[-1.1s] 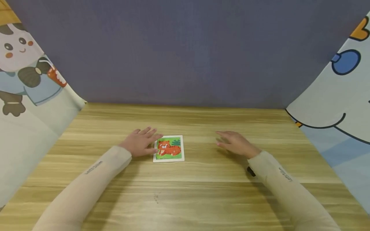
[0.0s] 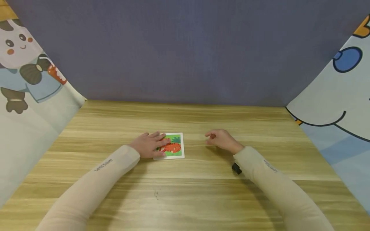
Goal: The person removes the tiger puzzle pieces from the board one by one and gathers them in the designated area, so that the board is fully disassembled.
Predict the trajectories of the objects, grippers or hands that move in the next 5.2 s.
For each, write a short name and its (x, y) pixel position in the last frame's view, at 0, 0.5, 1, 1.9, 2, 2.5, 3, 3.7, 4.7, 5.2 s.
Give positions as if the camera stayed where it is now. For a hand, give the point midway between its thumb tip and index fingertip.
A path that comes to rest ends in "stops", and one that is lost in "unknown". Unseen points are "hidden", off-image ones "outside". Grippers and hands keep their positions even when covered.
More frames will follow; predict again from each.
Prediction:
right hand: (207, 139) (201, 139) (193, 141) (181, 139) stops

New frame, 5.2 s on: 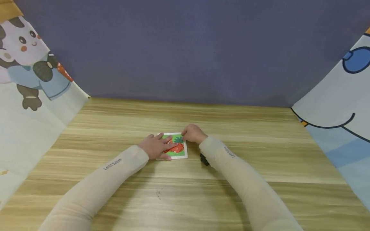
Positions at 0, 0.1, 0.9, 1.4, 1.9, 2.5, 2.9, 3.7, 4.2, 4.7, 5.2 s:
green puzzle piece with teal leaves: (179, 139) (179, 138) (179, 138) (178, 138) (179, 137) (186, 132) (197, 129) (217, 129) (220, 129) (221, 130) (221, 132)
right hand: (183, 137) (184, 138) (183, 136) (181, 136) (182, 135) (190, 131) (200, 127) (221, 127) (224, 128) stops

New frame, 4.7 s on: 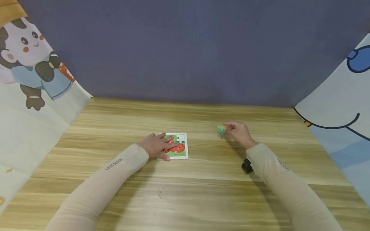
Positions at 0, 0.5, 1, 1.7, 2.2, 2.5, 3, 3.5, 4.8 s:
green puzzle piece with teal leaves: (221, 130) (222, 133) (222, 135) (223, 139) (225, 127) stops
right hand: (226, 129) (227, 130) (228, 131) (227, 136) (226, 135) (222, 136) (209, 136) (197, 136) (184, 136)

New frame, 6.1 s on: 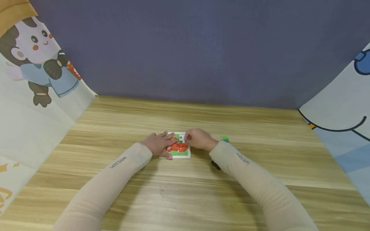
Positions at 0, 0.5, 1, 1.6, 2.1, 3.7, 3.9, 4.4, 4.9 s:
orange puzzle piece with tiger's back: (183, 145) (184, 145) (184, 144) (185, 144) (191, 144) (218, 145) (220, 145) (223, 146) (226, 147)
right hand: (187, 144) (187, 143) (188, 143) (189, 143) (196, 143) (223, 143) (225, 143) (228, 144) (231, 145)

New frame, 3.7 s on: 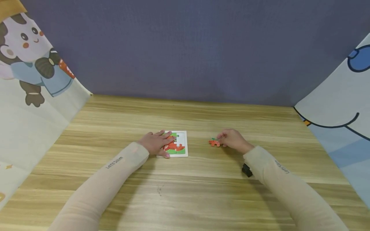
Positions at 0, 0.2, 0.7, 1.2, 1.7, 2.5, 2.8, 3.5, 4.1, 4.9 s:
orange puzzle piece with tiger's back: (215, 143) (217, 143) (220, 144) (223, 145) (224, 147) (223, 148) (223, 148) hidden hidden hidden
right hand: (220, 141) (222, 141) (225, 142) (228, 143) (229, 146) (224, 139) (219, 137) (201, 141) (188, 145) (184, 148)

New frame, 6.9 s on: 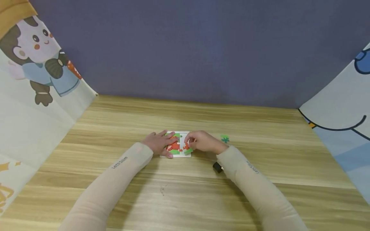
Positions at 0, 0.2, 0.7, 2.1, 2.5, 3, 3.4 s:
orange and green corner puzzle piece: (188, 150) (193, 149) (202, 149) (230, 157) (230, 160) (231, 162) (232, 163)
right hand: (189, 146) (192, 145) (204, 144) (233, 154) (234, 156) (235, 158) (236, 160)

